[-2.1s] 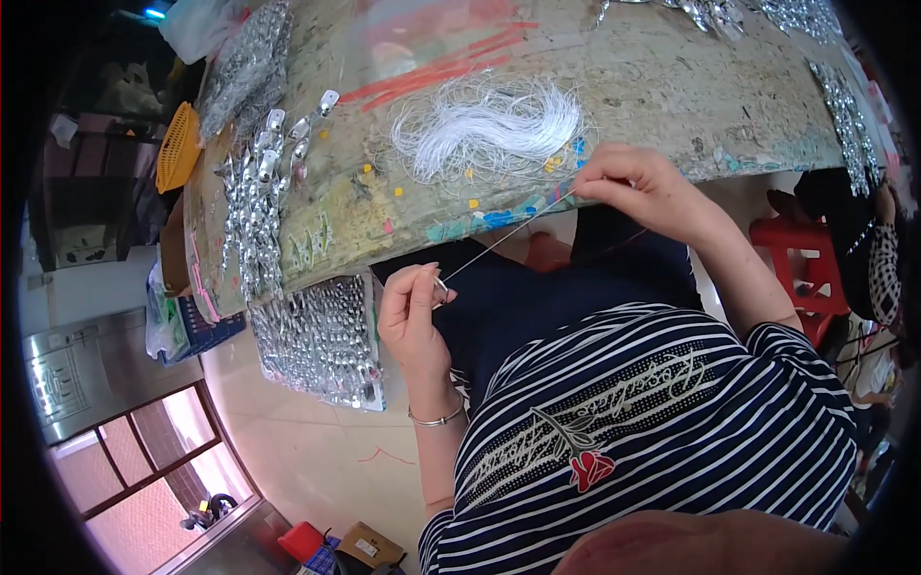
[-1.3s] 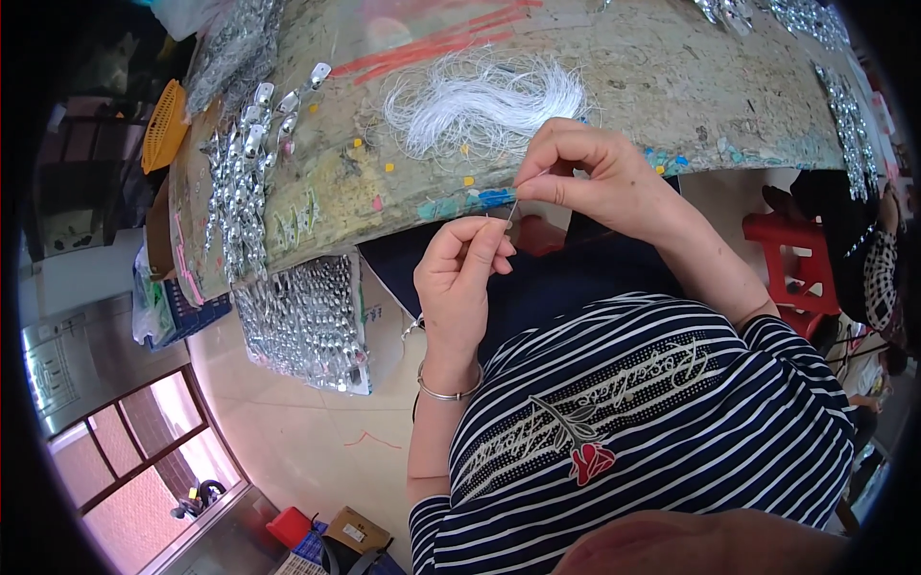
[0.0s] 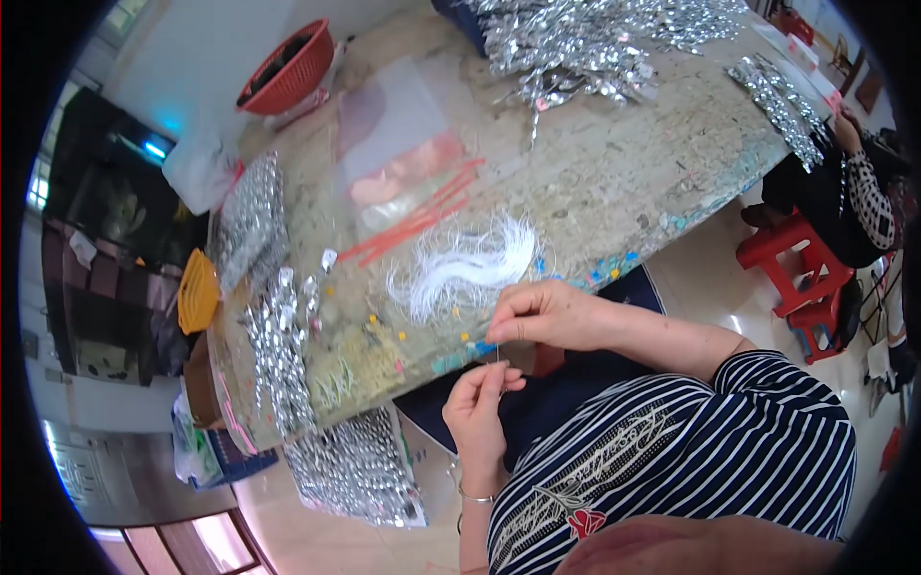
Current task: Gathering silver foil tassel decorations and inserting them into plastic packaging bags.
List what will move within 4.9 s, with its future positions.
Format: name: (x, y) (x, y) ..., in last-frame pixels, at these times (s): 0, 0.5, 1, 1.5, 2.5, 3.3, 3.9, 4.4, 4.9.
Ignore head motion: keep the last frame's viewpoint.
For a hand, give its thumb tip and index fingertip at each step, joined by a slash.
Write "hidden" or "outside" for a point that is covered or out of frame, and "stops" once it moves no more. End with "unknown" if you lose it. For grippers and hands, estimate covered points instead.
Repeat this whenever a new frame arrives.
right hand: (496, 339)/(496, 339) (492, 362)/(489, 359) (505, 336)/(498, 345) (506, 354)/(507, 356) (514, 355)/(519, 344) (508, 342)/(514, 344) (517, 342)/(504, 349) (509, 353)/(507, 363) (514, 353)/(499, 357)

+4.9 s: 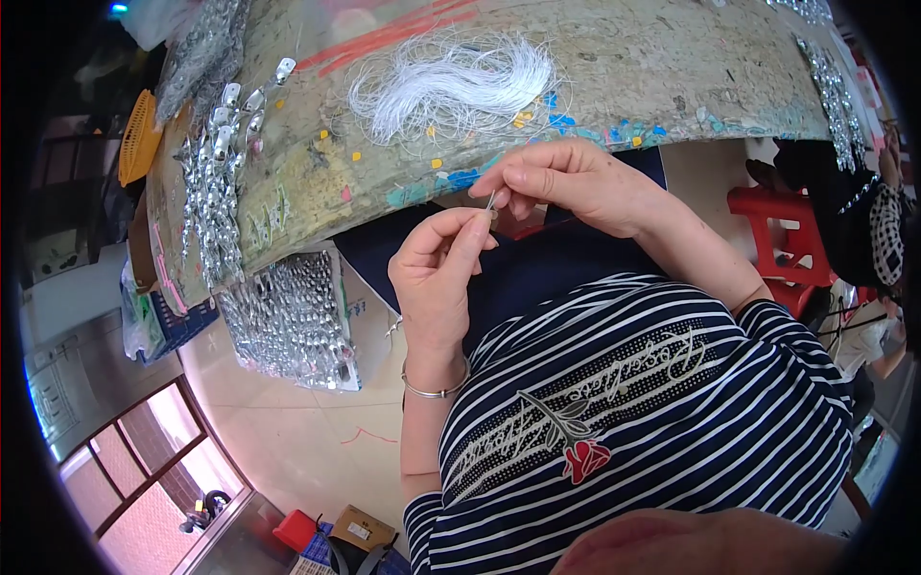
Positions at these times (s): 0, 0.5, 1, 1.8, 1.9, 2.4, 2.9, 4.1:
white hanging string: (491, 201) (496, 211) (507, 201) (476, 207) (475, 207) (483, 209) (461, 208) (474, 206)
left hand: (479, 223)/(481, 210) (483, 224)/(489, 214) (477, 226)/(475, 214) (469, 219)/(477, 211) (465, 215)/(474, 208) (478, 221)/(481, 216) (462, 221)/(461, 213) (471, 224)/(473, 215)
right hand: (508, 193)/(485, 196) (508, 201)/(502, 204) (533, 178)/(541, 193) (497, 238)/(487, 228) (495, 238)/(489, 228) (479, 196)/(492, 201) (484, 206)/(484, 202) (483, 203)/(486, 209)

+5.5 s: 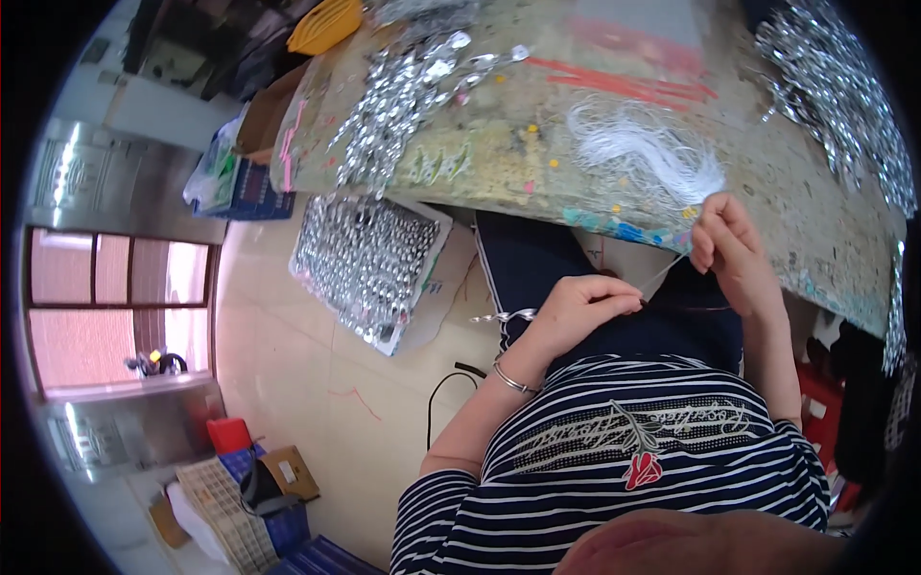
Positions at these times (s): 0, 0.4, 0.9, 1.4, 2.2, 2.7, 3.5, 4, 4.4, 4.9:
silver foil spiral: (515, 315) (600, 289) (389, 130) hidden hidden hidden hidden hidden hidden hidden
white hanging string: (663, 273) (677, 231) hidden hidden hidden hidden hidden hidden hidden hidden
bunch of silver foil spirals: (407, 98) (407, 98) (407, 98) (410, 96) (417, 102) (419, 100) (424, 99) (423, 92) (415, 101) (406, 123)
left hand: (630, 299)/(634, 292) (560, 326)/(559, 320) (391, 162)/(383, 159) (405, 138)/(360, 112) (425, 146)/(380, 122) (425, 153)/(382, 126) (456, 110)/(429, 89) (457, 106)/(424, 78) (474, 202)/(462, 188) (532, 276)/(532, 263)
right hand: (709, 212)/(707, 223) (731, 166)/(726, 175) (691, 195)/(678, 198) (678, 214)/(669, 213) (652, 238)/(642, 241) (652, 250)/(643, 251) (686, 230)/(677, 229) (678, 229)/(670, 227) (504, 149)/(471, 118) (442, 140)/(389, 127)

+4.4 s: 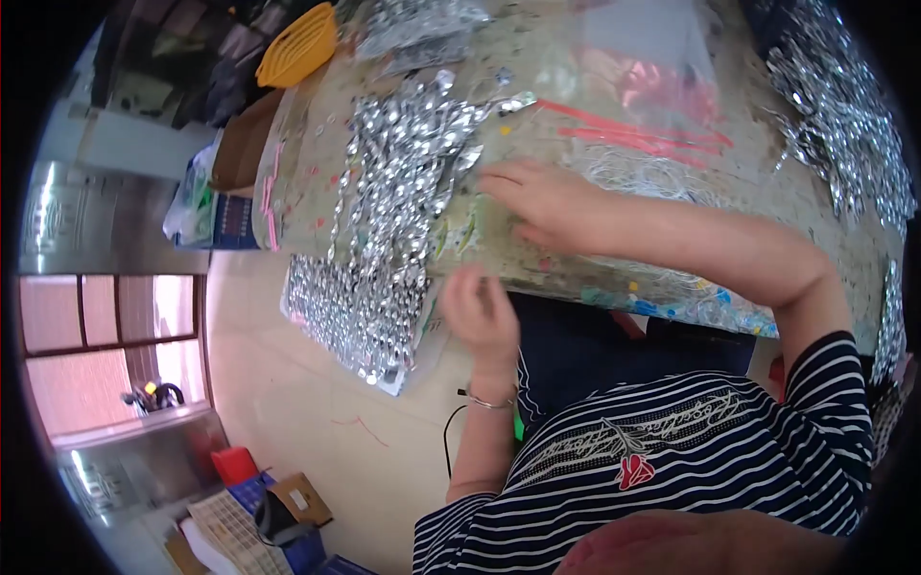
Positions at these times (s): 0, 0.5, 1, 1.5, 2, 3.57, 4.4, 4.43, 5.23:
bunch of silver foil spirals: (417, 165) (405, 183) (410, 178) (384, 153) (499, 17) (832, 217) (794, 272) (791, 269) (711, 292)
left hand: (490, 278)/(477, 266) (549, 342)/(549, 330) (552, 344)/(552, 333) (552, 344)/(551, 335) (550, 343)/(551, 333) (573, 178)/(514, 150) (603, 172)/(604, 149) (618, 181)/(621, 158) (669, 239)/(670, 244)
right hand: (521, 220)/(484, 186) (444, 195)/(384, 183) (433, 181)/(401, 182) (412, 144)/(392, 143) outside (828, 185)/(817, 149) (804, 258)/(784, 259) (791, 266)/(772, 266) (688, 295)/(672, 284)

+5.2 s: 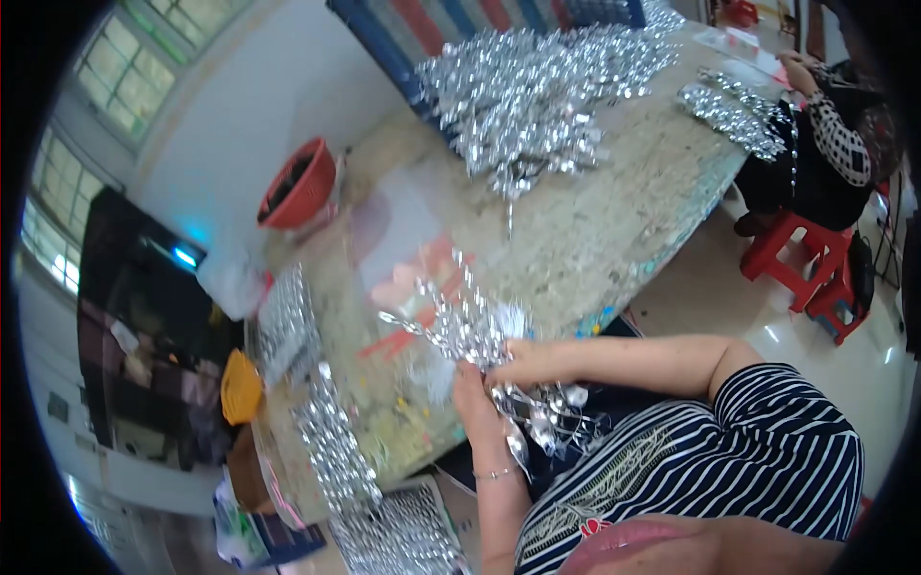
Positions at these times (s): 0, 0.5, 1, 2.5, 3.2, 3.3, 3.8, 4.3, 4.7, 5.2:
left hand: (458, 366)/(473, 364) (478, 359)/(494, 343) (498, 369)/(488, 348) (516, 356)/(505, 343) (512, 351)/(506, 344) (512, 352)/(505, 344) (514, 357)/(504, 348) (522, 355)/(508, 346) (523, 352)/(511, 343) (521, 352)/(515, 340)
right hand: (487, 385)/(489, 385) (508, 384)/(519, 393) (508, 386)/(520, 400) (521, 382)/(510, 331) (533, 360)/(533, 356) (533, 360)/(535, 357) (538, 349)/(540, 350) (517, 349)/(515, 348) (508, 347)/(510, 347) (503, 335)/(499, 331)

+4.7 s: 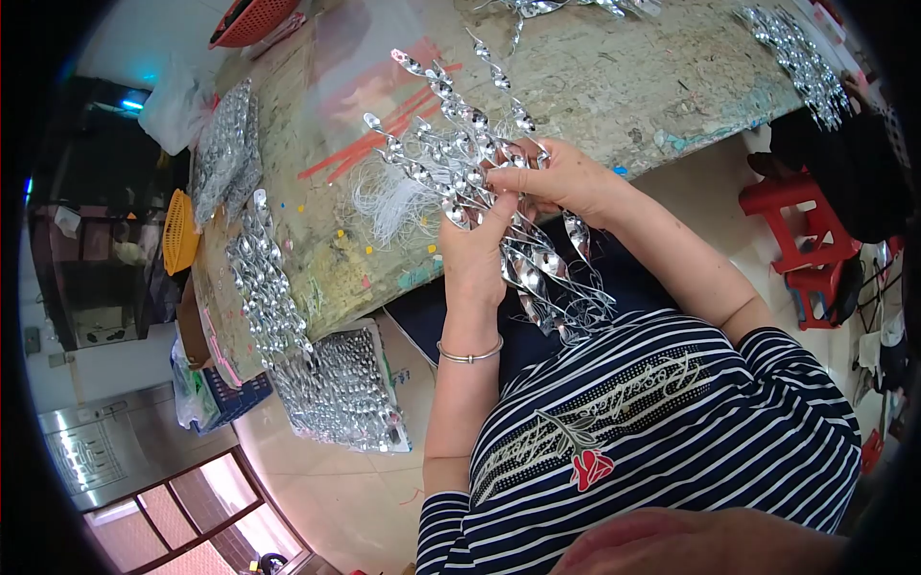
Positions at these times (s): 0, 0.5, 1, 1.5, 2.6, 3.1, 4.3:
bunch of silver foil spirals: (497, 194) (494, 193) (497, 197) (502, 195) (508, 202) (508, 200) (382, 274)
left hand: (511, 191)/(496, 176) (509, 191)/(502, 174) (502, 195)/(493, 178) (502, 199)/(492, 184) (489, 195)/(503, 180) (491, 201)/(507, 186) (421, 265)/(401, 252)
right hand: (493, 181)/(494, 182) (488, 164)/(481, 159) (483, 162)/(488, 166) (498, 162)/(502, 170) (484, 171)/(480, 164) (482, 177)/(483, 166) (343, 258)/(352, 245)

